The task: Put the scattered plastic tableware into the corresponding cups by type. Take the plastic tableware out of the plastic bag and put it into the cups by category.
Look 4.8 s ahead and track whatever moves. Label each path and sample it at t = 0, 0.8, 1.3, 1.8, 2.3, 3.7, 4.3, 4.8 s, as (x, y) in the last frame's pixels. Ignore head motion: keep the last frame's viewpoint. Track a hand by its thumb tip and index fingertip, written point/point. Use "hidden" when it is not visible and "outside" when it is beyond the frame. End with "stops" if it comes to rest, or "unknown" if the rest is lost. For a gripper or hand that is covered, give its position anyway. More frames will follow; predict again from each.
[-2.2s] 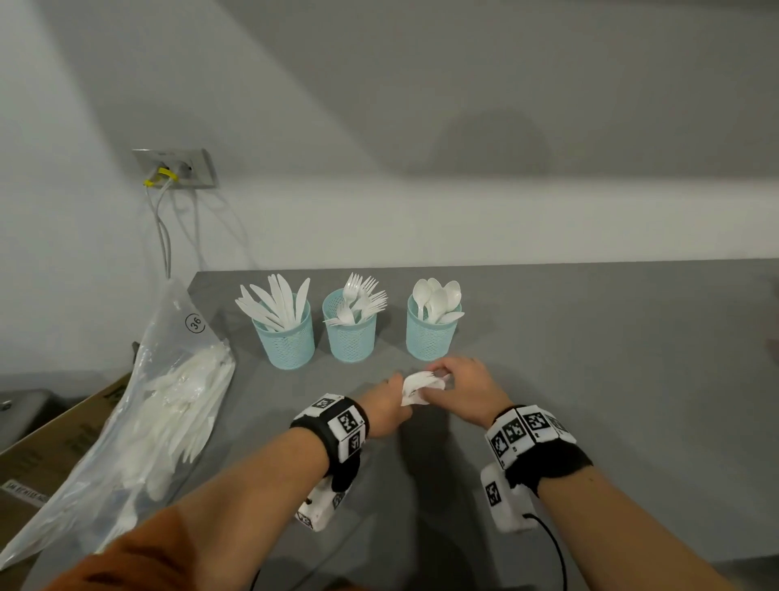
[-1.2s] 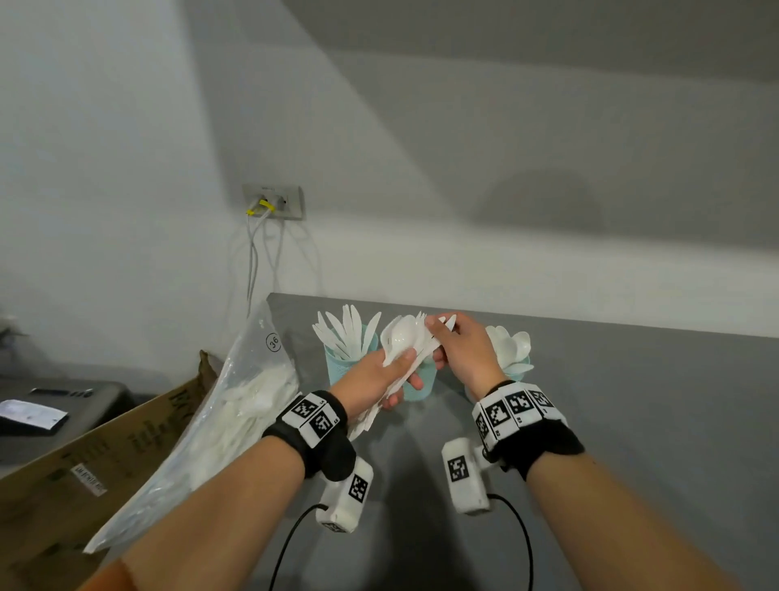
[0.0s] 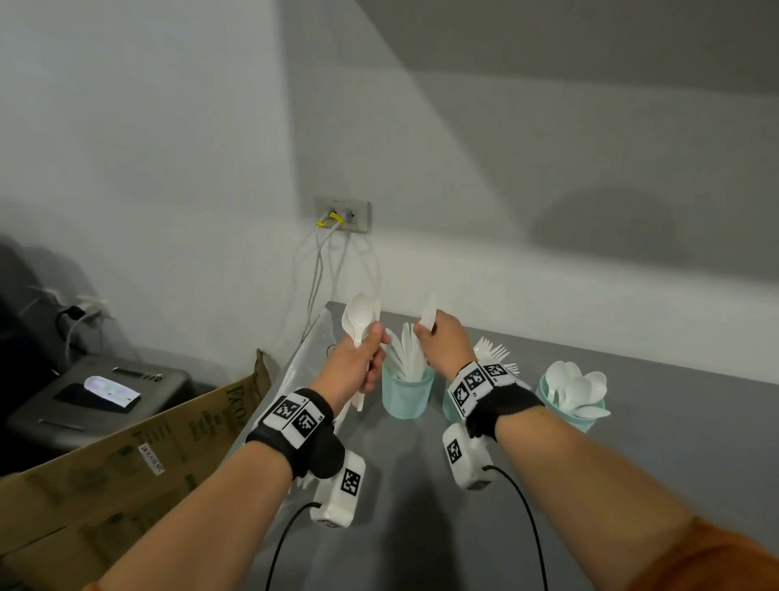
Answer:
clear zip bag of plastic cutlery: (298, 378) (298, 378) (298, 378) (298, 378) (298, 378) (298, 378) (298, 378) (298, 426)
bunch of white plastic cutlery: (359, 331) (430, 340) (484, 343) (486, 347) (442, 311) (592, 388) hidden hidden
left hand: (380, 322)/(388, 344) (434, 358)/(435, 325) (484, 354)/(479, 351) (497, 355)/(482, 354) (446, 333)/(457, 318) (565, 405)/(556, 391) (471, 395)/(477, 391) (276, 427)/(279, 395)
right hand: (414, 322)/(417, 330) (420, 336)/(428, 304) (499, 339)/(501, 346) (507, 329)/(506, 333) (530, 314)/(532, 304) (571, 391)/(584, 383) (492, 393)/(485, 388) (312, 405)/(295, 392)

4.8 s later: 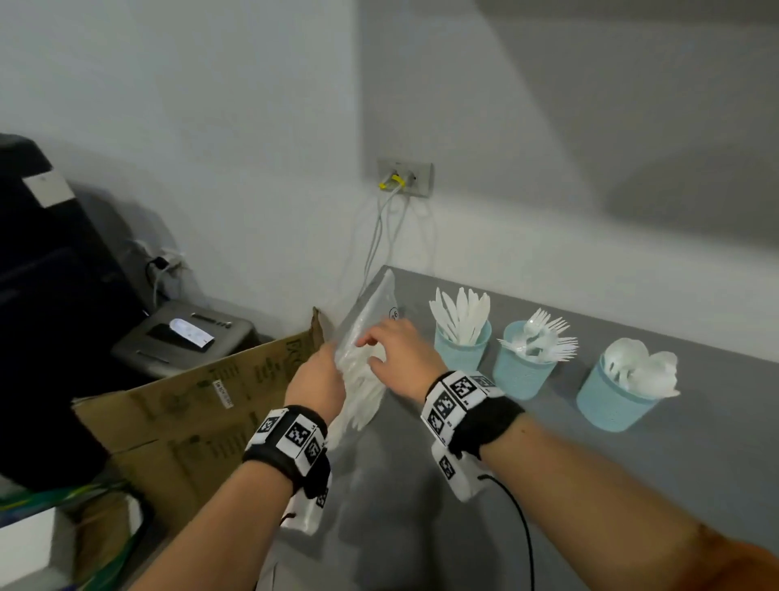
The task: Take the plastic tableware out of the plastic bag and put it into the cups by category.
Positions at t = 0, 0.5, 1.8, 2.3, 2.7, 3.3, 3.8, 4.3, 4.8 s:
clear zip bag of plastic cutlery: (359, 372) (370, 414) (504, 437) (490, 443) (494, 441) (491, 450) (477, 448) (491, 448) (489, 458)
left hand: (337, 372)/(340, 345) (385, 394)/(384, 385) (407, 350)/(405, 351) (421, 352)/(422, 369) (408, 382)/(437, 367) (411, 421)/(429, 377) (417, 414)/(404, 403) (398, 404)/(422, 405) (423, 424)/(422, 417)
right hand: (371, 356)/(357, 343) (454, 378)/(459, 378) (697, 434)/(693, 439) (603, 421)/(598, 422) (643, 447)/(587, 411) (615, 497)/(563, 463) (527, 453)/(559, 446) (593, 474)/(597, 463) (612, 503)/(564, 480)

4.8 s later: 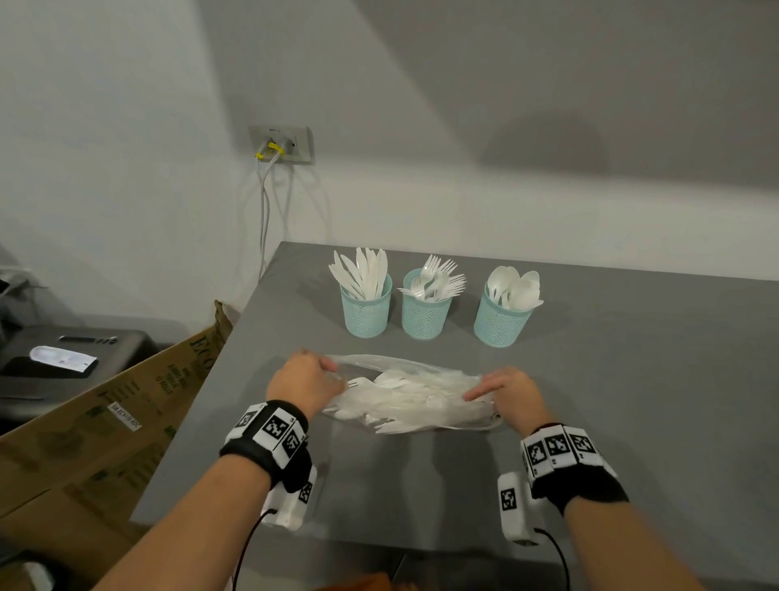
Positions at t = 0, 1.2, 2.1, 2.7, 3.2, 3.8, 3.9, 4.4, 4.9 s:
bunch of white plastic cutlery: hidden hidden hidden (395, 389) (403, 374) (410, 334) (411, 321) (399, 314) (377, 338)
left hand: (342, 380)/(340, 375) (360, 428)/(353, 345) (365, 421)/(360, 338) (367, 416)/(361, 337) (354, 407)/(348, 331) (365, 390)/(356, 331) (388, 378)/(367, 329) (402, 354)/(405, 325) (396, 357)/(389, 333)
right hand: (507, 401)/(470, 394) (429, 419)/(423, 386) (410, 418)/(415, 391) (400, 417)/(398, 395) (417, 400)/(415, 377) (399, 356)/(399, 341) (390, 336)/(393, 334) (368, 323)/(366, 309) (368, 292)/(355, 303)

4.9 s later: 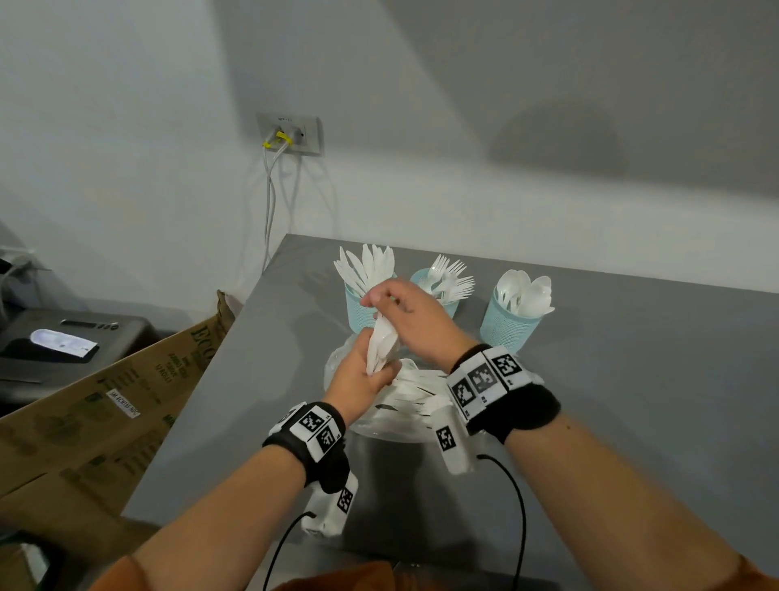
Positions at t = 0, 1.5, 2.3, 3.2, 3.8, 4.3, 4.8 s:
bunch of white plastic cutlery: (381, 341) (367, 310) (366, 271) (334, 249) (349, 252) (357, 259) (340, 252)
pair of white plastic knives: hidden (417, 269) (436, 232) (398, 182) hidden hidden hidden
left hand: (399, 361)/(393, 335) (399, 313)/(395, 311) (401, 283)/(386, 267) (359, 253)/(349, 245) (373, 259)/(367, 250) (380, 272)/(372, 259) (357, 258)/(354, 270)
right hand: (374, 294)/(360, 303) (443, 228)/(429, 241) (416, 225)/(409, 233) (395, 180)/(377, 173) (372, 224)/(369, 198) (371, 246)/(377, 237) (439, 178)/(443, 175)

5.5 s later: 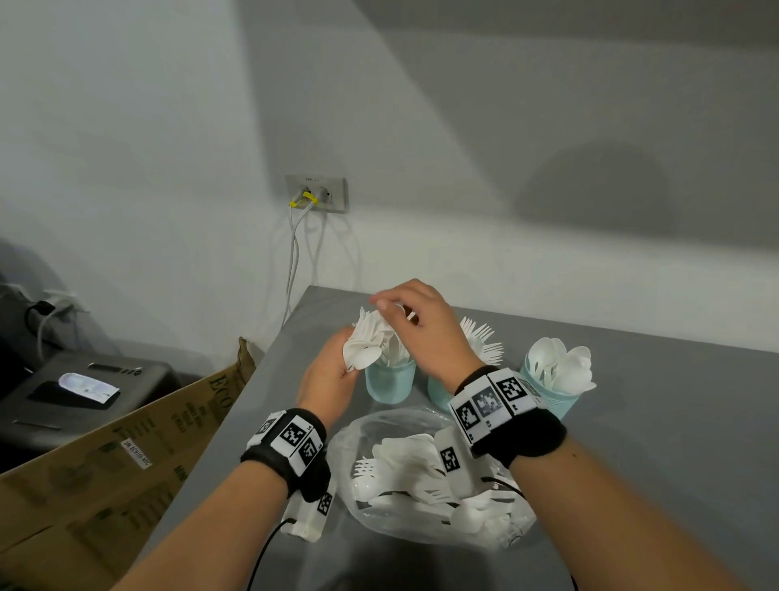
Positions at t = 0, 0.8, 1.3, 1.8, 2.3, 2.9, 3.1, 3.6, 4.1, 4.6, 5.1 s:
bunch of white plastic cutlery: (364, 344) (375, 347) (373, 342) (345, 314) (383, 339) (407, 340) (403, 344) (414, 309) (413, 305) (410, 303) (405, 299)
few white plastic forks: hidden hidden hidden hidden hidden (463, 259) (428, 332) (445, 297) (530, 237) (473, 329) (482, 314)
left hand: (368, 355)/(372, 340) (384, 361)/(386, 334) (372, 361)/(373, 343) (362, 316)/(373, 326) (378, 347)/(382, 340) (392, 361)/(394, 336) (396, 358)/(396, 331) (434, 323)/(421, 316) (414, 315)/(413, 324) (418, 316)/(412, 313) (410, 316)/(411, 322)
right hand: (383, 298)/(369, 298) (383, 332)/(376, 319) (443, 240)/(444, 246) (416, 333)/(413, 337) (385, 310)/(381, 299) (438, 255)/(446, 249) (405, 345)/(406, 333) (426, 290)/(422, 285) (521, 213)/(518, 208) (455, 324)/(464, 320) (476, 305)/(473, 297)

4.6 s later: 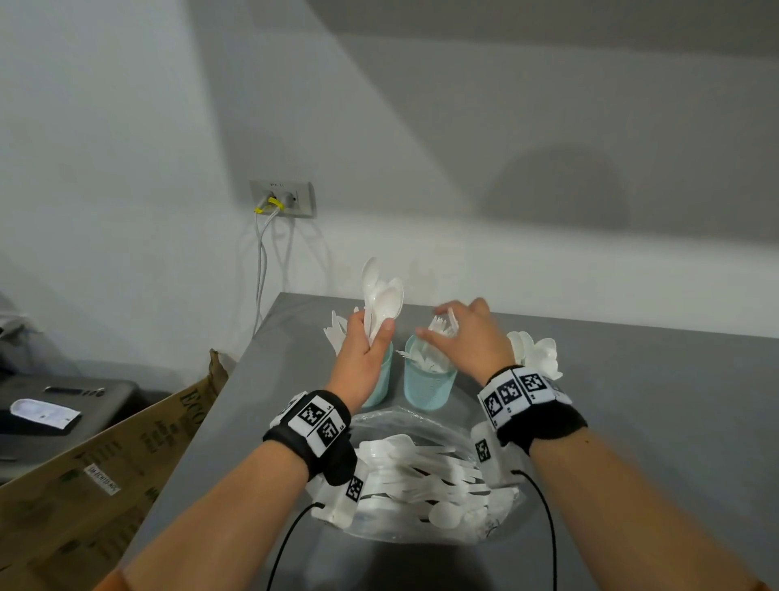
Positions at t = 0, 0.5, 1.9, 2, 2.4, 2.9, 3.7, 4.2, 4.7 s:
clear zip bag of plastic cutlery: (426, 479) (426, 479) (426, 479) (426, 479) (426, 479) (426, 479) (399, 477) stops
bunch of white plastic cutlery: (380, 305) (374, 301) (572, 332) (575, 332) (537, 351) hidden hidden hidden hidden
few white plastic forks: (443, 327) (451, 312) hidden hidden hidden hidden hidden hidden hidden
left hand: (388, 317)/(382, 315) (380, 318)/(382, 323) (517, 387)/(503, 358) (520, 380)/(506, 359) (523, 373)/(506, 359) (523, 373)/(503, 360) (342, 466)/(352, 430) (330, 494)/(354, 419) (336, 487)/(348, 408)
right hand: (425, 323)/(434, 318) (445, 304)/(441, 296) (556, 315)/(553, 339) (554, 320)/(554, 342) (517, 357)/(534, 357) (531, 371)/(528, 370) (434, 480)/(419, 446) (398, 502)/(396, 440) (393, 492)/(400, 474)

